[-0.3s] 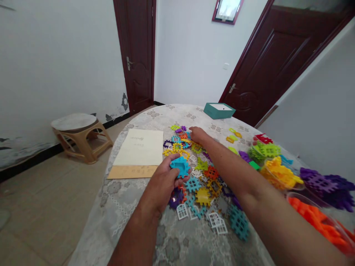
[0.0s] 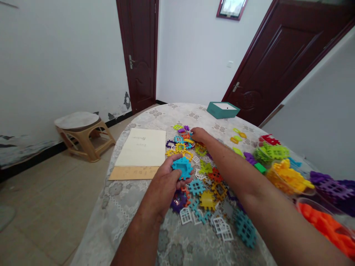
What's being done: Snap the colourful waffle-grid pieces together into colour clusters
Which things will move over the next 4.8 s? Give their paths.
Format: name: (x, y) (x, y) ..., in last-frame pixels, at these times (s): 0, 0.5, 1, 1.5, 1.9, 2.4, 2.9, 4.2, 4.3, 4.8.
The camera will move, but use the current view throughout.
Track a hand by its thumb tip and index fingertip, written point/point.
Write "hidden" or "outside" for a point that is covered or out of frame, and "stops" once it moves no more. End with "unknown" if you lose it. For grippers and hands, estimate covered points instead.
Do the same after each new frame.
stack of light blue waffle pieces: (182, 168) (183, 169) (183, 169) (184, 169) (179, 167) (174, 166) (179, 167) (193, 171) (193, 172) (188, 167)
light blue waffle piece: (190, 134) (193, 140) (197, 138) (197, 166) hidden hidden hidden hidden hidden hidden
light blue waffle piece: hidden hidden hidden hidden hidden (188, 149) (209, 158) hidden hidden hidden
left hand: (185, 172)/(183, 155) (186, 173)/(184, 158) (185, 172)/(184, 157) (185, 176)/(184, 158) (181, 172)/(178, 157) (173, 170)/(173, 157) (180, 175)/(178, 157) (198, 179)/(194, 162) (198, 181)/(194, 161) (190, 175)/(188, 156)
right hand: (193, 138)/(191, 133) (195, 144)/(192, 137) (199, 140)/(198, 137) (198, 160)/(199, 161) (193, 154)/(192, 156) (189, 153)/(188, 149) (216, 160)/(214, 163) (195, 189)/(189, 182) (201, 186)/(194, 178) (238, 152)/(238, 149)

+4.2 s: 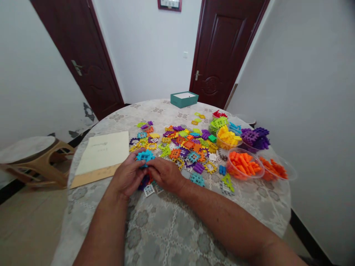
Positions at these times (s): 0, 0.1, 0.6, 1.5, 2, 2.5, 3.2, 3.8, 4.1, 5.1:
stack of light blue waffle pieces: (145, 157) (145, 158) (142, 155) (141, 156) (143, 157) (141, 159) (141, 159) (138, 158) (143, 159) (154, 163)
light blue waffle piece: hidden hidden hidden hidden hidden hidden (184, 133) (177, 154) (164, 158) hidden
left hand: (148, 162)/(146, 150) (149, 163)/(146, 150) (144, 161)/(141, 147) (143, 160)/(141, 149) (143, 156)/(144, 152) (142, 158)/(139, 155) (142, 157)/(140, 154) (141, 157)/(139, 152) (146, 158)/(141, 145) (157, 163)/(156, 154)
right hand: (150, 170)/(145, 167) (154, 166)/(149, 162) (193, 132)/(194, 130) (193, 133)/(190, 134) (147, 167)/(148, 167) (182, 136)/(182, 132) (187, 131)/(187, 132) (179, 151)/(178, 143) (173, 162)/(170, 160) (163, 177)/(155, 175)

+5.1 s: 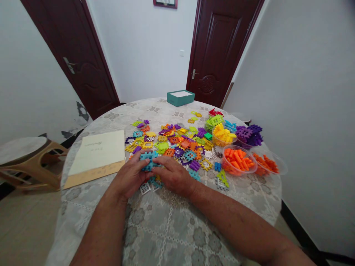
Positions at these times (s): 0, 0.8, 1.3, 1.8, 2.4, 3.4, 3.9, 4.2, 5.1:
stack of light blue waffle pieces: (149, 160) (124, 155) (121, 155) (131, 155) (147, 155) (167, 150) (233, 111) hidden hidden
left hand: (152, 160)/(151, 152) (119, 155)/(119, 149) (119, 156)/(117, 149) unknown
right hand: (158, 175)/(150, 173) (166, 204)/(162, 195) (182, 189)/(182, 168) (177, 174)/(177, 161) (153, 174)/(159, 149) (164, 158)/(167, 145) (232, 116)/(235, 112) (235, 119)/(239, 115) (201, 145)/(198, 138)

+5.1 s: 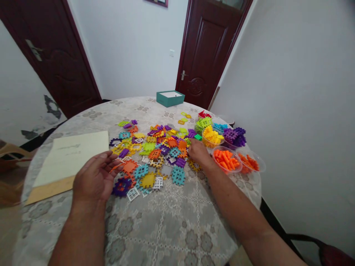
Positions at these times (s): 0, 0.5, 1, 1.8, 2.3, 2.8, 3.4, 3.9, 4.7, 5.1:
lime green waffle grid pieces: hidden (189, 145) (188, 144) (182, 143) (185, 144) (183, 143) (187, 143) (172, 148) (134, 160) (122, 157)
left hand: (111, 155)/(111, 153) (113, 155)/(113, 153) (114, 157)/(113, 154) (109, 154)/(110, 151) (110, 156)/(109, 152) (117, 153)/(112, 152) (116, 155)/(112, 152) (116, 154)/(115, 153) (137, 160)/(136, 160) (124, 157)/(122, 149)
right hand: (192, 147)/(189, 140) (189, 148)/(189, 146) (188, 149)/(188, 146) (186, 141)/(186, 139) (189, 141)/(188, 140) (187, 144)/(185, 139) (191, 141)/(189, 139) unknown

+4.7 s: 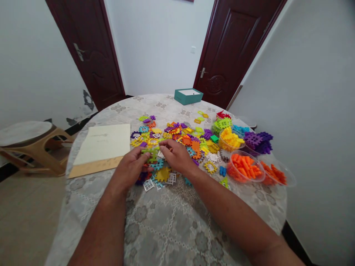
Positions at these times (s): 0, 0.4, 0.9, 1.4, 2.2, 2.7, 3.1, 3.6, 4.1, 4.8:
lime green waffle grid pieces: (151, 153) (142, 149) (142, 151) (154, 158) (127, 152) (125, 153) (130, 153) (134, 155) (131, 152) (127, 154)
lime green waffle tile: hidden hidden (177, 141) (156, 157) hidden hidden hidden hidden hidden hidden
small lime green waffle piece: hidden hidden hidden hidden hidden (164, 147) (170, 142) hidden hidden hidden
left hand: (154, 153)/(153, 153) (143, 149)/(141, 141) (145, 151)/(144, 142) (153, 161)/(155, 149) (128, 153)/(123, 144) (124, 155)/(120, 145) (127, 152)/(125, 145) (135, 153)/(133, 145) (131, 153)/(127, 145) (127, 153)/(122, 145)
right hand: (161, 149)/(157, 146) (160, 149)/(161, 142) (178, 137)/(179, 142) (158, 160)/(157, 150) (163, 147)/(163, 145) (167, 146)/(168, 145) (172, 137)/(173, 140) (141, 159)/(140, 159) unknown

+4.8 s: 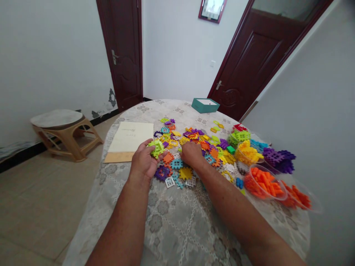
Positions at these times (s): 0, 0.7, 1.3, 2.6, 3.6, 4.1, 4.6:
lime green waffle grid pieces: (156, 149) (160, 151) (155, 149) (154, 148) (174, 154) (177, 151) (186, 150)
left hand: (157, 148)/(152, 140) (157, 142)/(160, 141) (155, 150)/(151, 141) (153, 149)/(150, 140) (174, 150)/(173, 144) (181, 150)/(177, 142) unknown
right hand: (183, 152)/(184, 150) (178, 147)/(178, 148) (181, 141)/(177, 139) (173, 138)/(173, 138) (180, 161)/(177, 162) (181, 160)/(183, 148) (188, 152)/(189, 143)

